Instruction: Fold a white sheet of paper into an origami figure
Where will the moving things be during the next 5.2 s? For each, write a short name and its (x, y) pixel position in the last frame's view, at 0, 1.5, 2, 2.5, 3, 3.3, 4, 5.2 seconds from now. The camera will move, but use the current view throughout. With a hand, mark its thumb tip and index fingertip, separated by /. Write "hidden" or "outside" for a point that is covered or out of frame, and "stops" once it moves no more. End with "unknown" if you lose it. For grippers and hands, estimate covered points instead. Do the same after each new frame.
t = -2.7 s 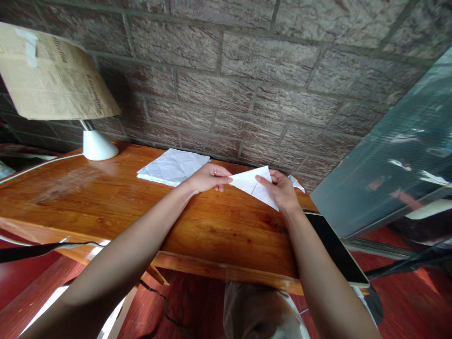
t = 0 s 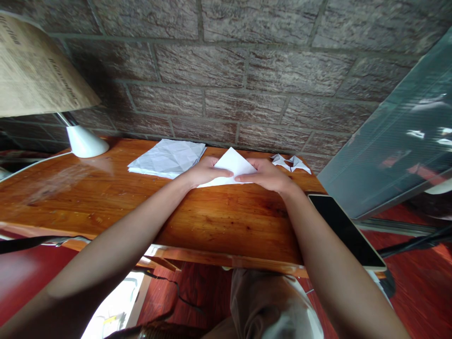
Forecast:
white paper folded into a triangle: (231, 169) (229, 174) (230, 173) (233, 177) (234, 177) (235, 178) (232, 181) (232, 181)
left hand: (233, 176)/(233, 173) (237, 159)/(226, 171) (237, 172)/(225, 171) (239, 173)/(228, 174) (239, 176)/(232, 175) (240, 175)/(229, 176) (236, 163)/(235, 163) (235, 158)/(233, 164)

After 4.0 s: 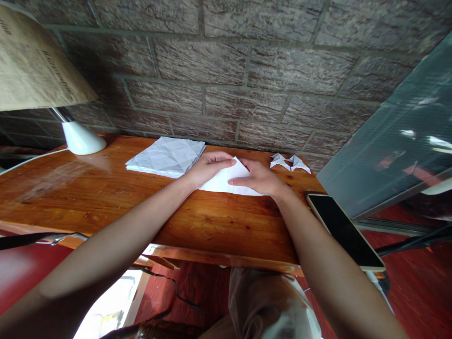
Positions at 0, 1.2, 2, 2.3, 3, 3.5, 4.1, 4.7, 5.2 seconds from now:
white paper folded into a triangle: (232, 180) (232, 180) (241, 173) (245, 171) (258, 164) (235, 183) (233, 186) stops
left hand: (237, 162)/(236, 162) (236, 156)/(234, 162) (233, 171)/(227, 177) (229, 178)/(227, 172) (221, 176)/(228, 160) (240, 169)/(237, 171) (241, 173)/(236, 177) (242, 174)/(234, 179) (241, 174)/(231, 179)
right hand: (229, 183)/(228, 170) (229, 184)/(229, 170) (237, 177)/(236, 164) (241, 174)/(240, 162) (253, 166)/(251, 156) (231, 185)/(229, 170) (236, 163)/(235, 165) (235, 168)/(234, 168) (236, 164)/(236, 168)

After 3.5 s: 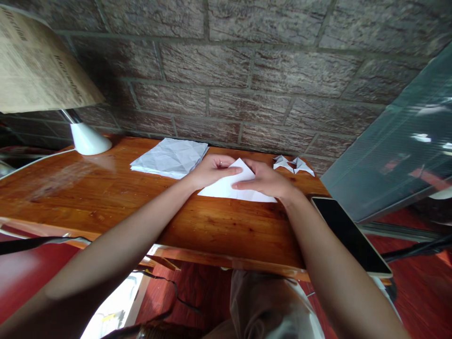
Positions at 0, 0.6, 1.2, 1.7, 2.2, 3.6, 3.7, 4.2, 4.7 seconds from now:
white paper folded into a triangle: (238, 185) (235, 188) (234, 191) (235, 189) (237, 185) (249, 175) (248, 178) (257, 176) (262, 169)
left hand: (243, 170)/(239, 173) (244, 175)/(239, 178) (244, 176)/(237, 180) (243, 176)/(234, 181) (243, 180)/(236, 181) (237, 155)/(234, 161) (243, 170)/(239, 172) (242, 172)/(238, 176) (239, 163)/(236, 163)
right hand: (234, 186)/(232, 171) (239, 165)/(237, 166) (238, 170)/(237, 170) (239, 166)/(238, 170) (242, 162)/(240, 165) (255, 152)/(255, 157) (252, 154)/(251, 159) (262, 153)/(260, 156) (270, 148)/(269, 151)

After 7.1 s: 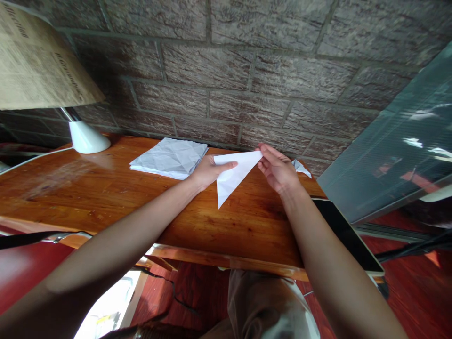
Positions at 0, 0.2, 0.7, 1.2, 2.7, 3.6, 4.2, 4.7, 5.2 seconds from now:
white paper folded into a triangle: (232, 171) (232, 170) (236, 177) (243, 193) (247, 192) (241, 191) (238, 187) (238, 190) (237, 191)
left hand: (240, 164)/(238, 159) (240, 163)/(238, 158) (235, 155)/(236, 157) (236, 155)/(237, 158) (235, 161)/(237, 158) (235, 158)/(232, 155) (237, 160)/(234, 156) (235, 154)/(235, 154) (233, 151)/(236, 153)
right hand: (259, 146)/(261, 145) (255, 150)/(259, 145) (249, 155)/(254, 149) (238, 163)/(241, 158) (238, 163)/(243, 160) (233, 173)/(236, 168) (232, 176)/(233, 173) (230, 183)/(231, 178) (231, 184)/(230, 177)

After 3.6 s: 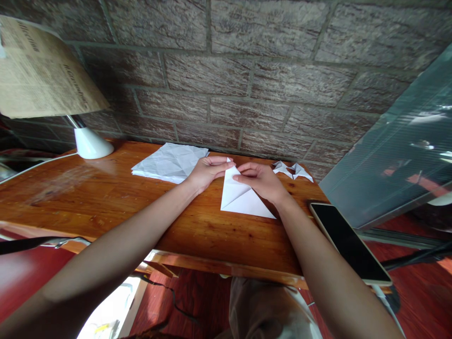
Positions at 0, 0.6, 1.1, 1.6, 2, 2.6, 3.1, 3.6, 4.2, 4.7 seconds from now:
white paper folded into a triangle: (241, 196) (238, 192) (237, 195) (237, 196) (235, 194) (236, 182) (232, 177) (230, 174) (231, 174) (231, 186)
left hand: (235, 163)/(232, 159) (236, 165)/(233, 161) (234, 159)/(235, 159) (232, 156)/(236, 158) (236, 161)/(237, 160) (239, 165)/(236, 170) (237, 165)/(234, 163) stops
right hand: (232, 178)/(236, 173) (232, 181)/(233, 178) (230, 189)/(231, 183) (231, 189)/(230, 182) (231, 182)/(228, 180) (233, 185)/(230, 183) (235, 178)/(233, 178) (235, 175)/(234, 177) (236, 172)/(236, 178) (235, 176)/(234, 180)

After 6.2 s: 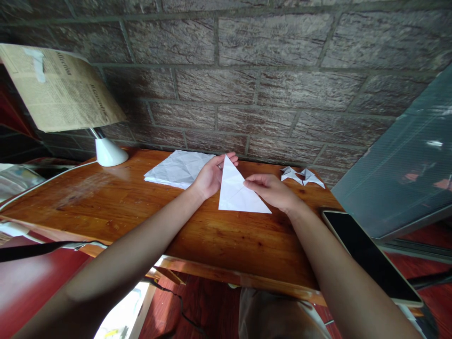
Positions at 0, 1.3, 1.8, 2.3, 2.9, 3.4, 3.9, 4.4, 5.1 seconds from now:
white paper folded into a triangle: (238, 192) (239, 192) (240, 190) (240, 187) (241, 189) (241, 189) (240, 189) (242, 186) (249, 180)
left hand: (226, 155)/(234, 154) (229, 156)/(231, 157) (238, 161)/(237, 168) (243, 168)/(238, 173) (244, 172)/(240, 174) (242, 167)/(240, 172) (238, 163)/(238, 170) (242, 167)/(241, 171) (247, 173)/(244, 182)
right hand: (241, 183)/(241, 188) (242, 182)/(242, 188) (244, 180)/(242, 185) (244, 178)/(243, 182) (243, 178)/(242, 182) (243, 177)/(243, 182) (242, 178)/(242, 183) (246, 175)/(245, 180) (249, 170)/(247, 173)

